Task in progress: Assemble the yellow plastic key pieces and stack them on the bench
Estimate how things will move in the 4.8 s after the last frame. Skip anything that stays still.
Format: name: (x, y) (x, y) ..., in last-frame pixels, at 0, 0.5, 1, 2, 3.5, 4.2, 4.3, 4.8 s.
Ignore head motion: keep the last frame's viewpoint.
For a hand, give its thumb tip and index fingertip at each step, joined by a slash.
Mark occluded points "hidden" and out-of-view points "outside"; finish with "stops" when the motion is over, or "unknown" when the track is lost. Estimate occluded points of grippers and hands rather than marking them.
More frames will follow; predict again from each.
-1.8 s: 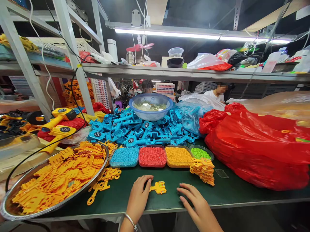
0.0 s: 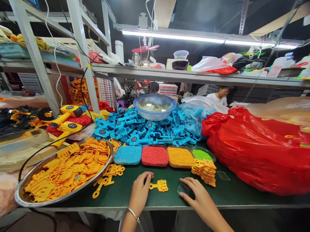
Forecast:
yellow plastic key piece: (160, 186) (160, 186) (160, 185) hidden (204, 162) hidden hidden hidden
clear plastic cover: (184, 189) (181, 187) (164, 184) hidden hidden hidden hidden hidden
left hand: (150, 174)/(154, 175) (150, 174)/(154, 175) (150, 174)/(154, 176) (160, 190)/(165, 192) (158, 195)/(160, 189) (143, 187)/(150, 186) (124, 180)/(131, 177) (81, 173)/(85, 166)
right hand: (181, 190)/(179, 182) (177, 191)/(178, 176) (166, 190)/(160, 177) (165, 197)/(158, 181) (215, 170)/(211, 160) (179, 184)/(174, 178) (172, 186)/(169, 177) (172, 187)/(170, 179)

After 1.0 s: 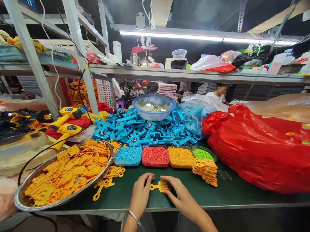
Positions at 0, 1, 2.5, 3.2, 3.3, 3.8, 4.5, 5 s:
yellow plastic key piece: (161, 186) hidden (204, 162) hidden hidden hidden hidden hidden
yellow key stem with ring: (99, 191) (99, 191) (99, 191) (99, 191) (99, 191) (99, 191) (99, 191) (110, 193)
left hand: (151, 175)/(155, 177) (161, 191)/(166, 192) (159, 196)/(161, 189) (144, 188)/(151, 187) (124, 182)/(132, 179) (81, 175)/(85, 168) (157, 183)/(162, 179) (120, 186)/(119, 177)
right hand: (167, 190)/(161, 178) (166, 198)/(159, 181) (216, 170)/(212, 160) (180, 185)/(175, 179) (174, 186)/(170, 177) (173, 187)/(171, 179) (174, 187)/(171, 179) (172, 201)/(167, 189)

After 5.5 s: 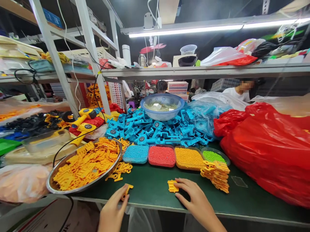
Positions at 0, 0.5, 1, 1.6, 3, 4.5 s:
yellow slotted key head: (172, 186) (174, 184) (173, 182) (173, 184) (175, 185) (165, 187)
yellow key stem with ring: (128, 189) (168, 182) hidden hidden hidden hidden
left hand: (128, 195)/(130, 187) (171, 184)/(174, 178) (165, 180)/(168, 177) (164, 179)/(170, 180) (165, 178)/(171, 176) (162, 186)/(165, 187)
right hand: (177, 193)/(174, 185) (181, 187)/(176, 181) (169, 182)/(177, 184) (172, 186)/(172, 174) (178, 189)/(172, 177) (168, 184)/(163, 180)

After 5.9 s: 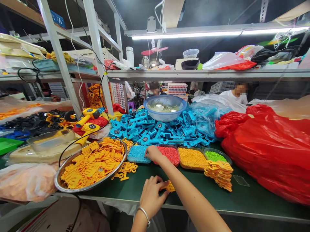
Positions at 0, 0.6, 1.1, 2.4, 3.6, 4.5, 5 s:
right hand: (143, 155)/(145, 153) (174, 178)/(173, 184) (176, 183)/(174, 187) (179, 186)/(169, 178) (146, 152)/(147, 153) (174, 176)/(172, 180) (149, 148)/(148, 149)

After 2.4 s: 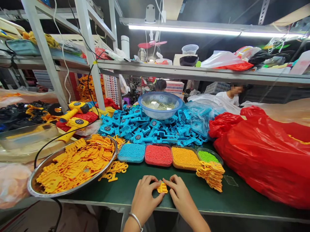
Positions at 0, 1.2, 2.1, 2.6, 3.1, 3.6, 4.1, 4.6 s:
right hand: (171, 187)/(161, 179) (137, 152)/(138, 152) (165, 177)/(164, 181) (141, 148)/(140, 149) (157, 159)/(157, 159) (162, 163)/(162, 164) (165, 184)/(161, 185) (166, 182)/(162, 183)

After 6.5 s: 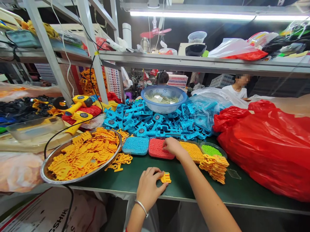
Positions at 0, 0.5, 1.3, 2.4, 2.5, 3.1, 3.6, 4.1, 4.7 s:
right hand: (165, 148)/(164, 149) (166, 154)/(166, 156) (174, 165)/(172, 166) (184, 149)/(183, 150) (181, 155)/(180, 155) (171, 178)/(167, 178) (171, 179)/(166, 176) (172, 180)/(166, 171) (184, 149)/(183, 152)

